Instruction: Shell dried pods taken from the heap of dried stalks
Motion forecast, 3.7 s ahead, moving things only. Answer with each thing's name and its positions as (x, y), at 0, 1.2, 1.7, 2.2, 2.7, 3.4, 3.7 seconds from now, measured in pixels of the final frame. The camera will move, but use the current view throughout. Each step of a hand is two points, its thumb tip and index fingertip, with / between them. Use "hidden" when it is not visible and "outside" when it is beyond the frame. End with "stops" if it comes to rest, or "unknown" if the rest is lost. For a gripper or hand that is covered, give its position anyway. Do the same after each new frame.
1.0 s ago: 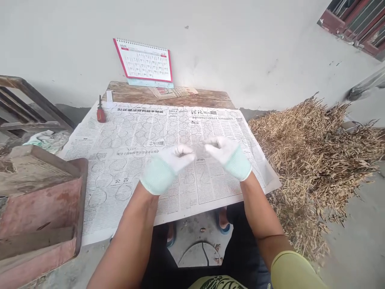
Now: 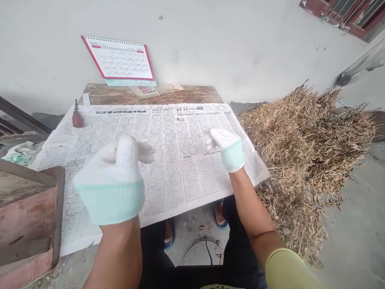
small clear plastic piece: (208, 140) (197, 141) (200, 140) (195, 142) (194, 142) (193, 142) (194, 147)
left hand: (129, 140)/(148, 144) (191, 139)/(190, 137) (196, 141)/(188, 130) (190, 139)/(187, 135) (189, 139)/(187, 135) (194, 145)/(191, 152) (190, 150)/(183, 162)
right hand: (210, 130)/(204, 135) (203, 135)/(198, 128) (207, 135)/(202, 129) (200, 138)/(194, 135) (199, 138)/(192, 136) (194, 139)/(190, 144) (194, 141)/(193, 148)

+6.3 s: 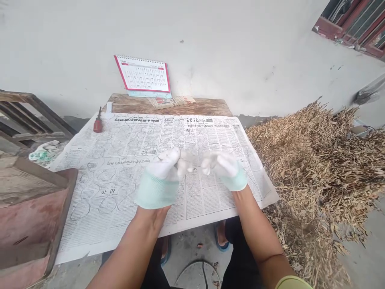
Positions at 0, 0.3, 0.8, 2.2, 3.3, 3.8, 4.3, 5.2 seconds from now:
small clear plastic piece: (196, 159) (199, 160) (202, 164) (196, 160) (199, 163) (199, 163) (199, 158) (200, 159)
right hand: (215, 155)/(202, 162) (206, 156)/(200, 168) (207, 159)/(206, 169) (202, 156)/(199, 167) (205, 157)/(206, 169) (201, 161)/(195, 164) (205, 154)/(198, 152) (205, 157)/(197, 152)

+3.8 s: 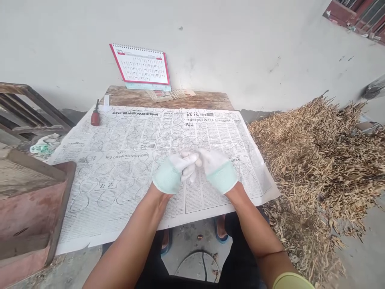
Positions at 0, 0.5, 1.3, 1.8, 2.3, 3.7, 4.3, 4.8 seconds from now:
small clear plastic piece: (199, 158) (199, 153) (200, 154) (199, 155) (200, 154) (199, 154) (205, 155) (204, 166)
left hand: (199, 153)/(198, 166) (195, 146)/(195, 158) (198, 153)/(194, 161) (196, 155)/(192, 165) (197, 150)/(199, 156) (199, 151)/(196, 156) (203, 163)/(198, 170) (206, 176)/(201, 184)
right hand: (201, 156)/(194, 159) (205, 149)/(198, 147) (205, 153)/(197, 147) (205, 156)/(196, 154) (207, 153)/(198, 148) (204, 150)/(198, 145) (210, 144)/(205, 141) (204, 157)/(198, 161)

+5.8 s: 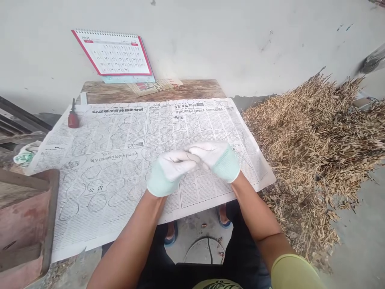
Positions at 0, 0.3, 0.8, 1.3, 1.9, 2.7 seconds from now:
small clear plastic piece: (194, 157) (195, 153) (201, 149) (200, 149) (201, 151) (200, 153)
left hand: (198, 163)/(197, 165) (199, 157)/(199, 165) (205, 159)/(201, 169) (199, 156)/(196, 167) (201, 162)/(201, 158) (199, 161)/(200, 163)
right hand: (192, 150)/(186, 158) (193, 145)/(187, 150) (202, 136)/(193, 133) (200, 139)/(191, 140) (200, 140)/(193, 141) (201, 144)/(193, 142)

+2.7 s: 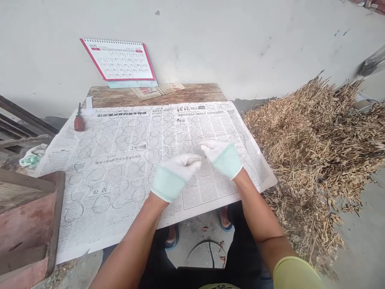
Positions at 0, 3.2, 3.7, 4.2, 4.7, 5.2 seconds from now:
left hand: (201, 163)/(202, 165) (165, 147)/(168, 154) (165, 147)/(166, 154) (168, 144)/(172, 145) (180, 151)/(178, 155) (180, 151)/(171, 170)
right hand: (202, 146)/(195, 145) (229, 111)/(232, 112) unknown

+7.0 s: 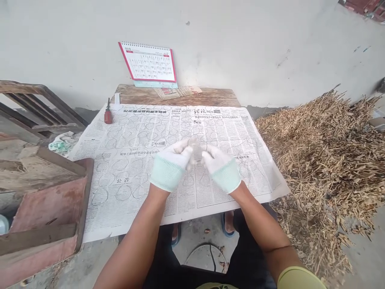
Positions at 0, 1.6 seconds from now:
left hand: (193, 147)/(196, 140) (186, 146)/(188, 148)
right hand: (204, 152)/(197, 153) (202, 160)/(195, 164)

